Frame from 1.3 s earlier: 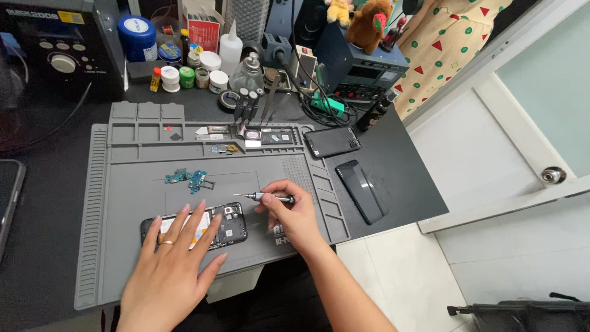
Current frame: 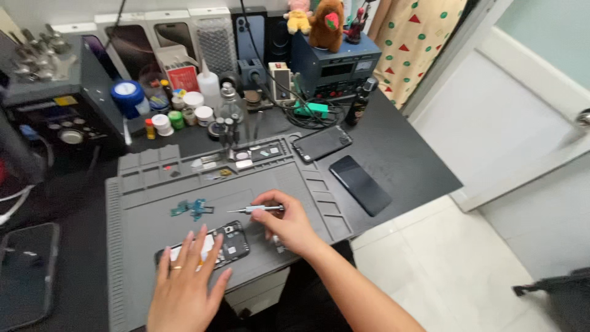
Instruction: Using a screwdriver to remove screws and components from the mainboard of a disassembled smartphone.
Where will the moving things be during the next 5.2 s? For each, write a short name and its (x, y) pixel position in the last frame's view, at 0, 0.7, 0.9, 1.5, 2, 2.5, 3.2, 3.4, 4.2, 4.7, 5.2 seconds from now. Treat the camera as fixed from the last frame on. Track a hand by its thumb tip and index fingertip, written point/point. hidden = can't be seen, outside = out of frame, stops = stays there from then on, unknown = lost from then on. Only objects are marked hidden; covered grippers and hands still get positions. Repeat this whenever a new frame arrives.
gray precision screwdriver: (260, 209) (261, 211) (260, 212) (270, 171) (179, 166) (210, 174) (223, 164) (203, 196) (206, 196) (210, 192) (202, 215)
small blue circuit board: (197, 208) (197, 208) (197, 208) (197, 208) (197, 208) (197, 208) (197, 208) (197, 208) (192, 208) (189, 206) (170, 237)
left hand: (230, 277)/(221, 240) (229, 277)/(220, 239) (226, 281)/(215, 247) (241, 274)/(230, 239) (226, 279)/(214, 241) (226, 275)/(213, 238) (226, 275)/(214, 238) (226, 275)/(213, 238) (225, 275)/(214, 237) (223, 277)/(212, 241) (174, 260)/(162, 245)
right hand: (253, 216)/(255, 211) (254, 214)/(255, 214) (253, 218)/(254, 212) (260, 177)/(258, 172) (178, 171)/(173, 169) (207, 173)/(207, 177) (214, 171)/(225, 186) (196, 205)/(199, 204) (199, 217)/(202, 202) (198, 203)/(205, 205) (184, 235)/(188, 237)

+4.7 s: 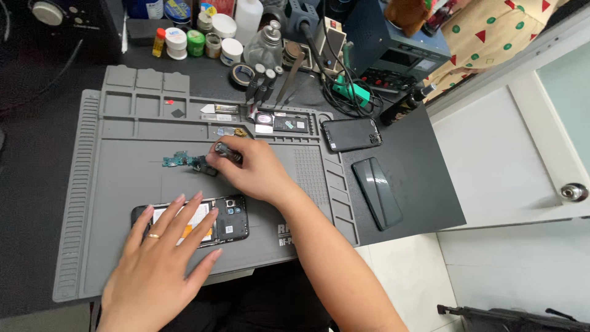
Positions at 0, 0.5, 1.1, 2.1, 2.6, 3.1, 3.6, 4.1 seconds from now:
gray precision screwdriver: (227, 153) (214, 182) (208, 189) (241, 145) (230, 146) (227, 146) (267, 150) (280, 185)
small blue circuit board: (201, 165) (173, 202) (170, 210) (206, 153) (211, 153) (213, 149) (200, 159) (200, 159)
left hand: (217, 258)/(215, 214) (166, 227)/(155, 204) (172, 225)/(163, 213) (170, 231)/(171, 213) (172, 235)/(173, 227) (166, 226)/(174, 220) (182, 246)/(186, 235) (199, 244)/(200, 226)
right hand: (210, 162)/(215, 167) (186, 201)/(190, 204) (178, 206)/(188, 206) (232, 146)/(234, 154) (231, 156)/(224, 155) (216, 161)/(234, 159) (287, 121)/(244, 133) (287, 181)/(269, 182)

